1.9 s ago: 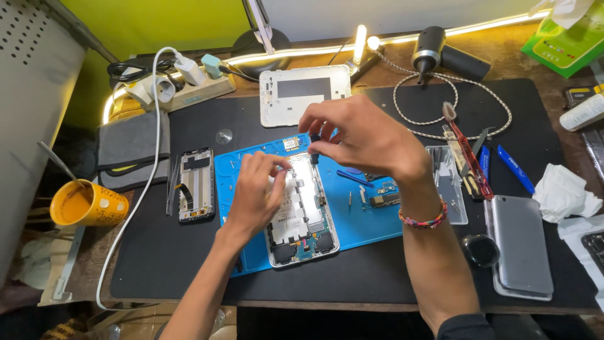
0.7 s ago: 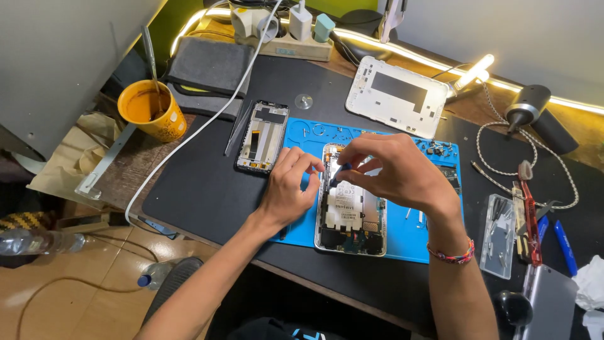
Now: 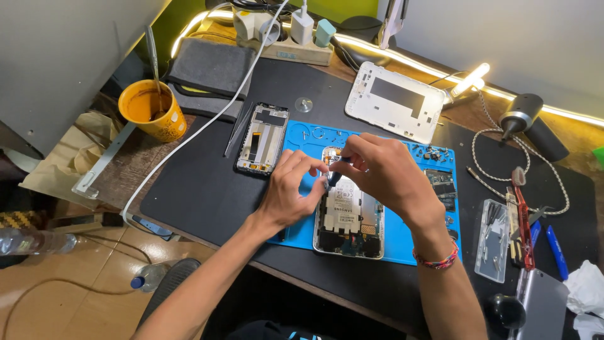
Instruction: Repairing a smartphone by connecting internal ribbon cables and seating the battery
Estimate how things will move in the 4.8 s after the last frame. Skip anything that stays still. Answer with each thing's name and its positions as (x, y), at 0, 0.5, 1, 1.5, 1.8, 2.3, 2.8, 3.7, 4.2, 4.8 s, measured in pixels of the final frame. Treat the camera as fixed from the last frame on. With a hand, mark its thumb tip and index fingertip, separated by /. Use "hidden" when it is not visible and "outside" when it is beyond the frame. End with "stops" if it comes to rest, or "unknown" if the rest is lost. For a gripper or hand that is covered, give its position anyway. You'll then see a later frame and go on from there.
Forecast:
left hand: (321, 178)/(325, 174) (333, 182)/(337, 175) (336, 185)/(340, 177) (335, 184)/(341, 177) (334, 185)/(340, 182) (336, 182)/(335, 185) (336, 188)/(331, 188) (336, 186)/(337, 189) (337, 191)/(331, 189) (344, 191)/(334, 185)
right hand: (339, 167)/(346, 159) (334, 173)/(341, 163) (334, 177)/(344, 167) (335, 178)/(344, 168) (338, 183)/(346, 176) (337, 181)/(341, 177) (336, 181)/(334, 176) (340, 182)/(339, 176) (344, 181)/(333, 180) (347, 186)/(326, 179)

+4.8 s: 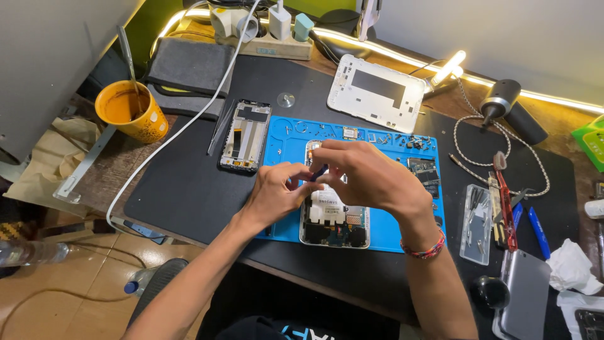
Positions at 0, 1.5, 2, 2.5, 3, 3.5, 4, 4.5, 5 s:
left hand: (326, 183)/(317, 178) (317, 182)/(315, 187) (325, 184)/(310, 186) (324, 181)/(308, 181) (314, 174)/(317, 179) (324, 183)/(316, 179) (314, 187)/(318, 175) (281, 160)/(290, 153) (277, 156)/(288, 156)
right hand: (328, 177)/(307, 171) (310, 177)/(315, 173) (318, 180)/(316, 181) (314, 180)/(308, 174) (307, 175)/(319, 174) (327, 177)/(321, 181) (319, 179)/(315, 170) (305, 177)/(324, 185) (307, 185)/(307, 181)

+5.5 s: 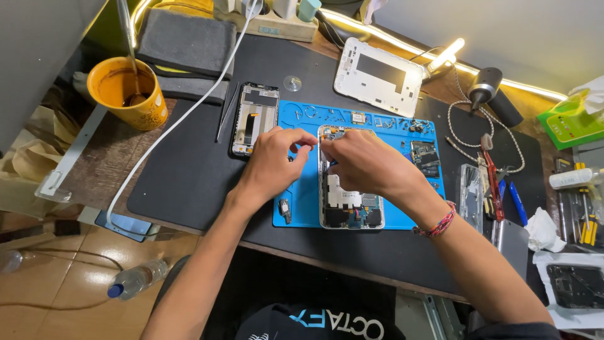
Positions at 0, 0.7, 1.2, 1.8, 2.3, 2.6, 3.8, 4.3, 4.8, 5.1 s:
left hand: (305, 146)/(317, 147) (308, 152)/(318, 151) (308, 147)/(318, 148) (307, 148)/(318, 148) (301, 156)/(310, 157) (325, 164)/(326, 171) (351, 172)/(336, 163) (352, 172)/(334, 164) (354, 169)/(341, 161) (349, 166)/(335, 161)
right hand: (329, 170)/(333, 166) (335, 168)/(326, 163) (329, 172)/(331, 165) (336, 174)/(336, 168) (323, 174)/(316, 161) (318, 148)/(308, 138) (350, 162)/(347, 156) (351, 162)/(347, 155) (353, 156)/(354, 152) (345, 163)/(347, 151)

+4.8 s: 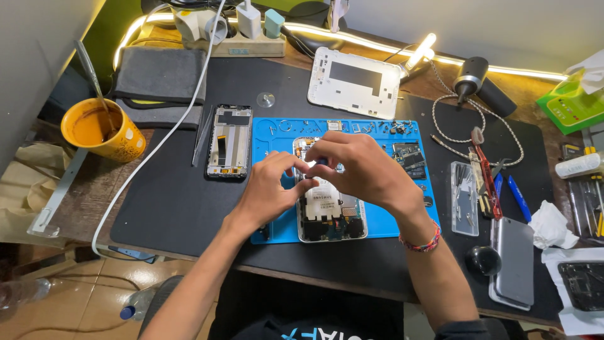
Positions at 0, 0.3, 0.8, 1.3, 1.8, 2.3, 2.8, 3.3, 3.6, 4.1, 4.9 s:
small blue-handled screwdriver: (318, 163) (311, 166) (311, 166) (307, 171) (304, 170) (317, 164) (320, 165) (318, 164) (317, 165) (317, 165) (310, 166)
left hand: (320, 180)/(309, 173) (316, 178)/(304, 173) (316, 185)/(302, 173) (311, 182)/(307, 173) (311, 180)/(300, 174) (301, 187)/(298, 186) (298, 182)/(292, 185) (299, 181)/(292, 185) (299, 181)/(293, 183) (300, 182)/(293, 184) (287, 170)/(283, 173)
right hand: (313, 169)/(312, 165) (305, 177)/(304, 165) (307, 175)/(301, 168) (310, 173)/(301, 170) (304, 176)/(292, 167) (321, 168)/(307, 159) (322, 168)/(310, 161) (321, 168)/(309, 161) (319, 169)/(307, 162) (321, 169)/(309, 163) (314, 173)/(304, 164)

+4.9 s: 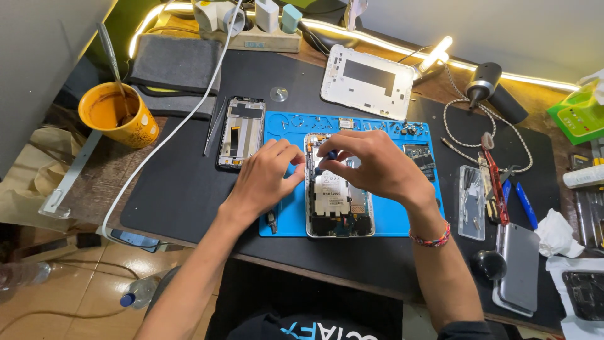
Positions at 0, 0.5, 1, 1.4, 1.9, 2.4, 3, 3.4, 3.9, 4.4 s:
small blue-handled screwdriver: (327, 161) (336, 160) (407, 152) (444, 146) (400, 156) (329, 172) (340, 204) (334, 212) hidden hidden
left hand: (300, 164)/(296, 166) (318, 181)/(317, 179) (366, 183)/(361, 181) (379, 156)/(378, 160) (333, 157)/(340, 153) (295, 175)/(308, 172) (293, 181)/(307, 180) (294, 182)/(306, 181) stops
right hand: (329, 167)/(321, 158) (339, 162)/(330, 154) (402, 149)/(404, 140) (436, 141)/(440, 136) (395, 153)/(397, 142) (327, 176)/(322, 167) (342, 206)/(340, 200) (333, 219)/(333, 211) (314, 207)/(325, 208) (313, 213)/(308, 206)

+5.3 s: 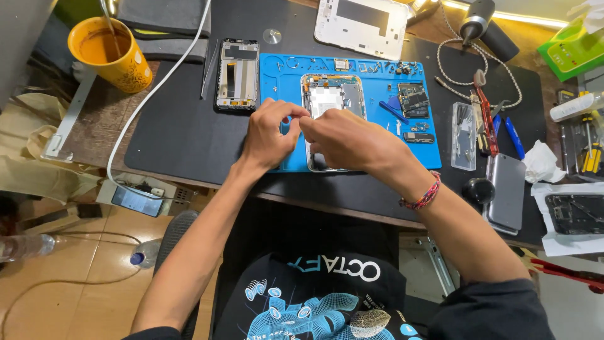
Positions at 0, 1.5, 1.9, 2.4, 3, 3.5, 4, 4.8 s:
left hand: (295, 120)/(307, 118) (318, 151)/(305, 147) (318, 147)/(309, 146) (320, 144)/(314, 147) (324, 147)/(320, 145) (323, 140)/(319, 142) (327, 143)/(319, 138) (328, 146)/(313, 142)
right hand: (316, 146)/(311, 134) (315, 151)/(313, 145) (316, 143)/(335, 132) (321, 138)/(333, 135) (323, 144)/(330, 130) (332, 135)/(325, 137) (323, 139)/(324, 136) (320, 139)/(323, 131)

